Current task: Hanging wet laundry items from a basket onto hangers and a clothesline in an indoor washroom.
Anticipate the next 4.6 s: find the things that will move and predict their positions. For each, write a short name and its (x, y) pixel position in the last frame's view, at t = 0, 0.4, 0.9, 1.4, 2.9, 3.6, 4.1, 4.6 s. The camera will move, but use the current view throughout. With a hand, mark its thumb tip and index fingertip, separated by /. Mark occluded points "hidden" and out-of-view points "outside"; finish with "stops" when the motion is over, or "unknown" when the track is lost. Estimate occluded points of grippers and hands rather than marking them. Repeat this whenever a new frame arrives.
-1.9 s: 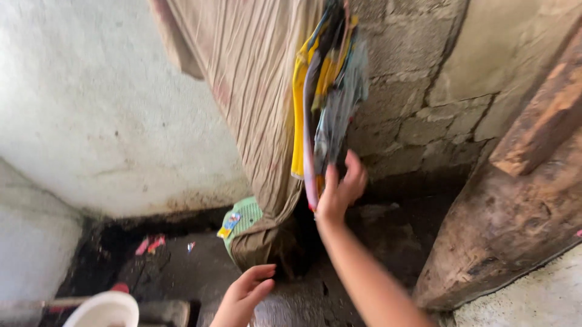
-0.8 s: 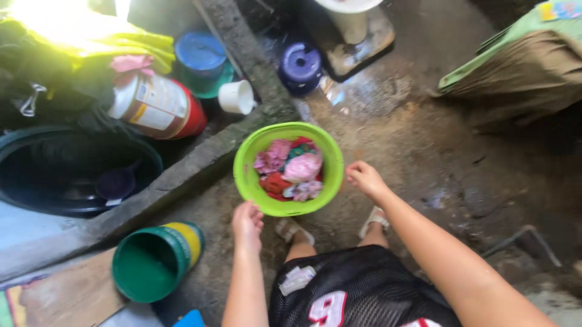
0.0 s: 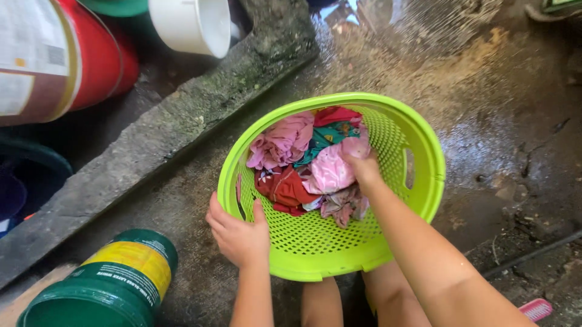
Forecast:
lime green laundry basket: (331, 186) (330, 179) (332, 178) (334, 182) (347, 202) stops
small red shirt: hidden (343, 153) (351, 149) (259, 212) (280, 259) outside hidden hidden
red garment with green print: hidden hidden hidden hidden (325, 249) (529, 259) outside outside
light pink dotted garment: (333, 167) (254, 172) (280, 149) (280, 149) (280, 149) (280, 149) hidden hidden
hot pink garment: hidden hidden hidden (298, 163) (324, 141) (324, 141) hidden hidden
small black garment: hidden hidden hidden (318, 189) (360, 144) (360, 144) hidden hidden
left hand: (260, 205)/(214, 193) (257, 197)/(212, 191) (269, 195)/(227, 178) (249, 210)/(222, 193) (267, 294)/(253, 234) outside/(293, 301) unknown
right hand: (341, 151)/(348, 148) (256, 198)/(269, 176) (336, 160)/(356, 146) (267, 245)/(276, 226) (348, 216)/(341, 178) outside outside unknown

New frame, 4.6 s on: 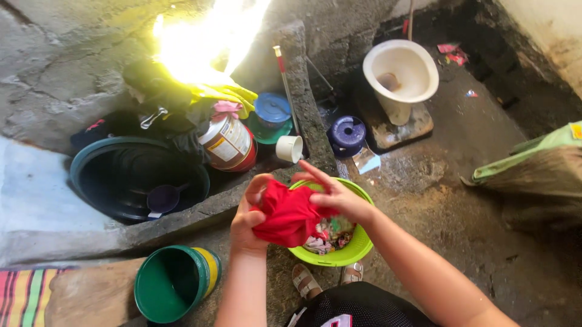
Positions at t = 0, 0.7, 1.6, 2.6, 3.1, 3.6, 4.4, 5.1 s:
small red shirt: (286, 214) (294, 201) (231, 173) (223, 280) outside hidden outside (331, 300)
pink polka-dot dress on black hanger: hidden outside outside outside outside outside hidden (425, 210)
left hand: (251, 212)/(262, 173) (113, 195)/(125, 178) (250, 240)/(245, 226) (202, 250)/(201, 235) outside unknown
right hand: (314, 192)/(305, 165) (326, 180)/(326, 169) (225, 57)/(165, 52) (235, 203)/(236, 206) unknown

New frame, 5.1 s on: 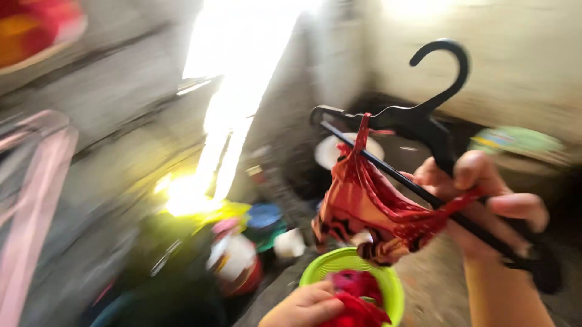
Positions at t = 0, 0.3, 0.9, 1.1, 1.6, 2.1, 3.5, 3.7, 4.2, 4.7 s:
small red shirt: (356, 312) (444, 255) outside outside outside (555, 134) outside outside outside outside
pink polka-dot dress on black hanger: (377, 209) (500, 214) outside outside outside stops
black plastic hanger: hidden hidden hidden hidden hidden hidden hidden outside (87, 119) (288, 270)
left hand: (342, 313)/(347, 315) (452, 227)/(465, 239) outside outside outside (537, 111)/(537, 112) outside outside outside outside/(160, 323)
right hand: (503, 201)/(463, 186) outside outside outside outside (557, 110)/(545, 114) (3, 242)/(20, 222) outside (144, 160)/(148, 159) (347, 246)/(340, 259)

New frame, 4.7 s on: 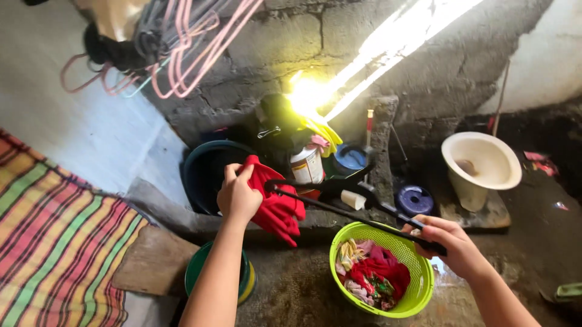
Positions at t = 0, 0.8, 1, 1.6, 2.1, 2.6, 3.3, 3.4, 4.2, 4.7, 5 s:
small red shirt: (275, 202) (332, 238) (331, 236) (372, 203) (486, 231) outside hidden hidden hidden hidden hidden
black plastic hanger: (359, 204) (349, 188) (333, 189) (387, 181) (518, 201) outside hidden hidden hidden hidden hidden
left hand: (253, 190)/(254, 168) (307, 177)/(321, 167) (292, 177)/(303, 172) (345, 170)/(354, 168) (435, 195)/(438, 165) outside unknown
right hand: (429, 226)/(412, 232) (359, 223)/(357, 214) (400, 235)/(397, 225) (457, 218)/(455, 212) (539, 239)/(545, 229) outside unknown

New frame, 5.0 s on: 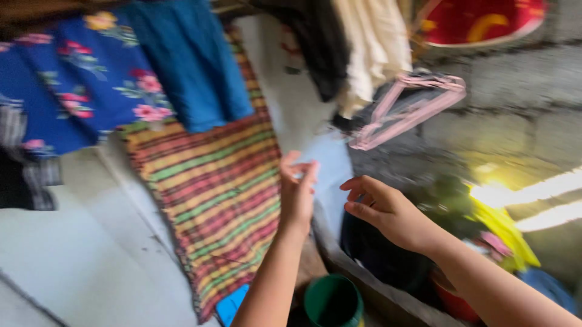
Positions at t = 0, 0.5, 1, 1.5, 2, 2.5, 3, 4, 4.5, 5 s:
teal blue garment: (193, 64) (183, 71) (186, 80) (187, 90) (275, 217) (417, 310) outside outside (560, 287) outside
left hand: (320, 166)/(308, 160) (199, 131)/(194, 123) (204, 152)/(204, 138) (169, 154)/(154, 155) (271, 201)/(258, 193) (390, 287)/(397, 297) outside outside (515, 251)/(524, 245) outside
right hand: (350, 204)/(344, 190) (229, 127)/(237, 108) (242, 123)/(239, 125) (265, 162)/(268, 166) (329, 228)/(323, 224) (426, 264)/(421, 264) (514, 320)/(507, 326) outside outside outside

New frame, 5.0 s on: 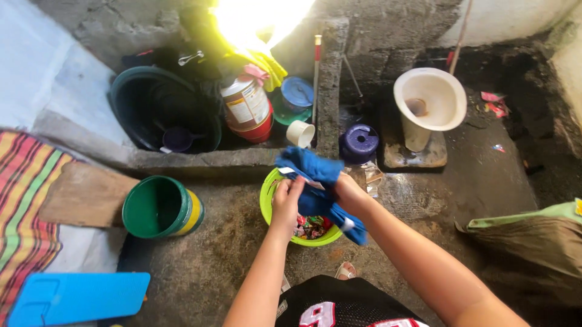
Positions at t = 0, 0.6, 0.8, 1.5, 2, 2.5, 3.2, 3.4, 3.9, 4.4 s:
teal blue garment: (320, 186) (313, 182) (316, 181) (261, 145) (231, 147) (221, 148) (147, 129) (115, 151) (116, 146) (144, 125)
left hand: (304, 182)/(299, 185) (292, 178)/(299, 179) (299, 171)/(301, 175) (252, 148)/(255, 148) (223, 136)/(218, 130) (198, 96)/(194, 100) (91, 127)/(102, 105) (87, 113)/(93, 98) (82, 105)/(90, 87) (119, 86)/(130, 68)
right hand: (318, 173)/(308, 171) (348, 175)/(342, 176) (329, 166)/(331, 169) (270, 146)/(274, 142) (248, 135)/(249, 130) (227, 121)/(232, 105) (144, 77)/(134, 60) outside outside outside

